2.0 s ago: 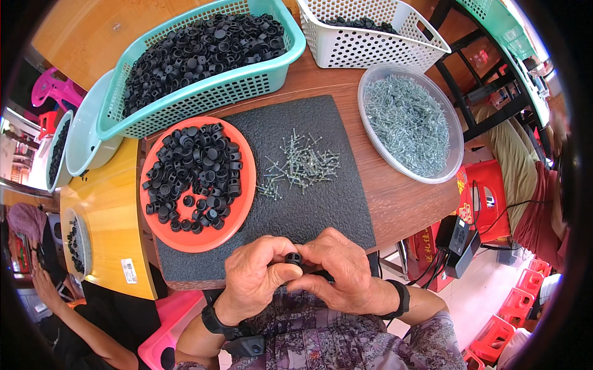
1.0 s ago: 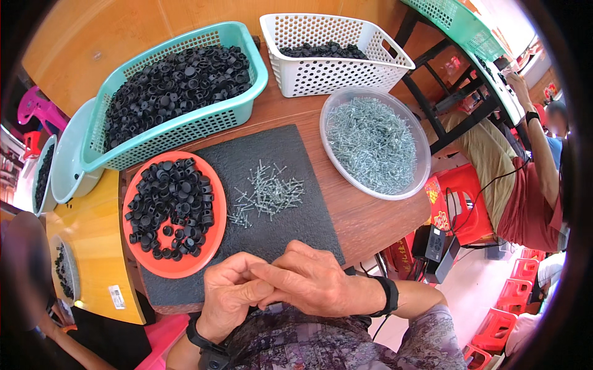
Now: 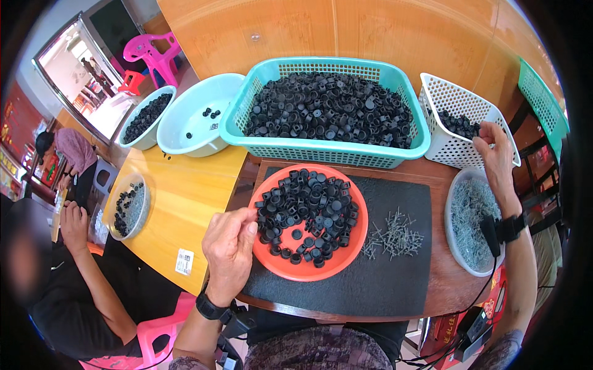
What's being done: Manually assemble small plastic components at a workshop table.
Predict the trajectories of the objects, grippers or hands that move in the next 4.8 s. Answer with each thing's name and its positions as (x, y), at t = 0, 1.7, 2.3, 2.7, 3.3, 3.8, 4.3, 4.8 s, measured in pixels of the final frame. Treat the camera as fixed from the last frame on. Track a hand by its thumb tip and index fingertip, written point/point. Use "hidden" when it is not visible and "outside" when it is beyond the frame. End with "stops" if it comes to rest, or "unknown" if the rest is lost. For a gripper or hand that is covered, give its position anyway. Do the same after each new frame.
small black plastic insert: hidden hidden hidden (319, 267) (366, 295) stops
left hand: (254, 224)/(252, 215) (276, 247)/(283, 237) (287, 248)/(292, 238) (307, 270)/(316, 264) (359, 299)/(367, 289) (367, 304)/(367, 285) stops
right hand: (479, 141)/(483, 129) (443, 278)/(444, 274) (428, 283)/(429, 278) (407, 293)/(407, 288) (373, 297)/(376, 285) (372, 298)/(380, 291) (371, 301)/(380, 289) (370, 300)/(378, 295)

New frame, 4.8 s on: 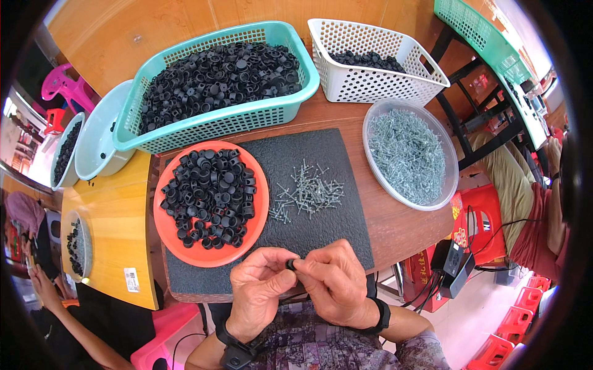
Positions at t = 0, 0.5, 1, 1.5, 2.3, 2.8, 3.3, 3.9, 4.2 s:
small black plastic insert: (291, 265) (288, 269) (284, 269) (286, 271) (286, 274) (284, 273) (283, 270) (294, 244) (285, 239)
thin metal pin: hidden hidden hidden hidden (300, 229) (298, 228) (299, 226) (292, 237) (289, 243)
left hand: (292, 273)/(291, 256) (287, 275)/(287, 260) (283, 276)/(284, 261) (288, 278)/(286, 261) (287, 280)/(285, 265) (285, 280)/(284, 264) (284, 277)/(283, 262) (300, 248)/(290, 235) (291, 242)/(281, 232)
right hand: (299, 270)/(303, 263) (309, 226)/(308, 219) (301, 218)/(302, 215) (301, 216)/(304, 215) (318, 228)/(306, 223) (317, 230)/(314, 225) (311, 231)/(315, 228) (305, 259)/(307, 259) (313, 239)/(314, 238)

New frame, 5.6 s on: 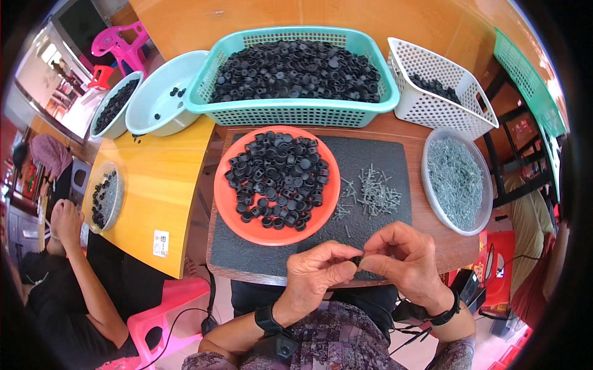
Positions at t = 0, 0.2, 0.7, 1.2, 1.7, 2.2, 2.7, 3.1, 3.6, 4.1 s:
small black plastic insert: (356, 262) (342, 261) (285, 265) (282, 260) (279, 257) (279, 255) (312, 254) (330, 254) (337, 256) (343, 262)
thin metal pin: (362, 256) (347, 258) (292, 265) (288, 259) (285, 256) (286, 253) (319, 251) (337, 252) (343, 255) (350, 262)
round black plastic cap: hidden hidden (300, 227) (298, 230) (302, 233) (306, 236) (334, 251) (345, 254) (351, 256) (360, 260)
left hand: (355, 267)/(356, 255) (339, 266)/(341, 254) (280, 271)/(287, 256) (276, 266)/(284, 253) (272, 262)/(279, 252) (273, 259)/(279, 251) (310, 260)/(312, 247) (327, 260)/(331, 248) (334, 261)/(333, 248) (342, 269)/(341, 253)
right hand: (365, 262)/(370, 249) (349, 262)/(353, 251) (309, 238)/(308, 227) (313, 237)/(312, 232) (311, 240)/(305, 225) (310, 247)/(318, 234) (339, 256)/(338, 246) (351, 256)/(353, 247) (349, 267)/(358, 248) (363, 270)/(361, 250)

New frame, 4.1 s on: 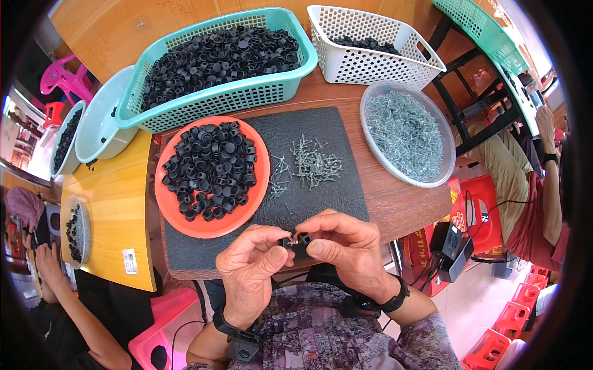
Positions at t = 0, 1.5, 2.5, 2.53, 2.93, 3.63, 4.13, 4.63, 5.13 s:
small black plastic insert: (285, 243) (295, 245) (301, 253) (301, 254) (301, 250) (302, 248) (303, 245) (294, 251) (303, 249)
round black plastic cap: (304, 239) (299, 244) (305, 252) (305, 253) (304, 249) (305, 248) (305, 245) (295, 248) (303, 248)
left hand: (284, 251)/(282, 235) (297, 255)/(288, 237) (309, 266)/(304, 239) (308, 266)/(303, 238) (308, 262)/(303, 234) (308, 262)/(304, 235) (315, 256)/(302, 236) (307, 261)/(294, 241) (312, 253)/(300, 241)
right hand: (311, 248)/(303, 227) (307, 251)/(302, 234) (312, 257)/(309, 247) (312, 257)/(309, 246) (311, 254)/(312, 243) (312, 251)/(314, 242) (313, 249)/(313, 241) (300, 274)/(315, 229) (294, 274)/(302, 240)

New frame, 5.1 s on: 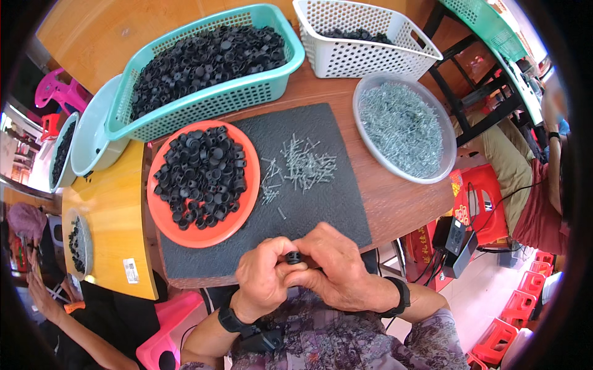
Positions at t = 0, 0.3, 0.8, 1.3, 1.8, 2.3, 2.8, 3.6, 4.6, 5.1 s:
small black plastic insert: hidden hidden hidden hidden hidden hidden (186, 214) (283, 245) stops
left hand: (303, 261)/(289, 249) (291, 254)/(291, 245) (176, 246)/(168, 235) (159, 220)/(158, 208) (169, 211)/(167, 199) (185, 203)/(175, 192) (192, 220)/(182, 208) (280, 243)/(274, 222) (278, 246)/(286, 233) (276, 245)/(287, 235)
right hand: (285, 284)/(291, 249) (286, 276)/(282, 237) (365, 70)/(363, 68) (367, 55)/(366, 39) (372, 110)/(370, 103) (363, 144)/(362, 139) (371, 174)/(369, 168) (296, 248)/(299, 229) (294, 242)/(299, 228) (293, 240)/(294, 232)

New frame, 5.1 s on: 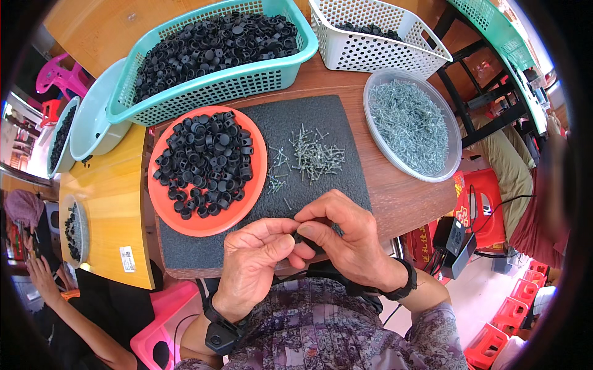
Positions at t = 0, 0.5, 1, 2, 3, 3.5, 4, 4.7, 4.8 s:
thin metal pin: (287, 203) (287, 203) (288, 215) (291, 240) (279, 236) (281, 223) (292, 228) (299, 236) (301, 236)
small black plastic insert: (296, 238) (292, 241) (274, 243) (283, 239) (271, 239) (274, 226) (287, 230) (292, 238) (295, 237)
round black plastic cap: hidden hidden hidden hidden (305, 214) (293, 226) (300, 229) (308, 231) (310, 230)
left hand: (287, 234)/(297, 224) (287, 243)/(294, 228) (272, 251)/(274, 233) (286, 247)/(283, 228) (272, 245)/(266, 231) (273, 232)/(271, 218) (284, 239)/(282, 222) (293, 246)/(284, 229) (296, 247)/(287, 228)
right hand: (304, 229)/(306, 221) (300, 234)/(302, 224) (295, 207)/(299, 204) (304, 238)/(303, 235) (311, 224)/(312, 206) (298, 239)/(296, 220) (306, 241)/(303, 219) (312, 242)/(307, 220) (316, 237)/(309, 217)

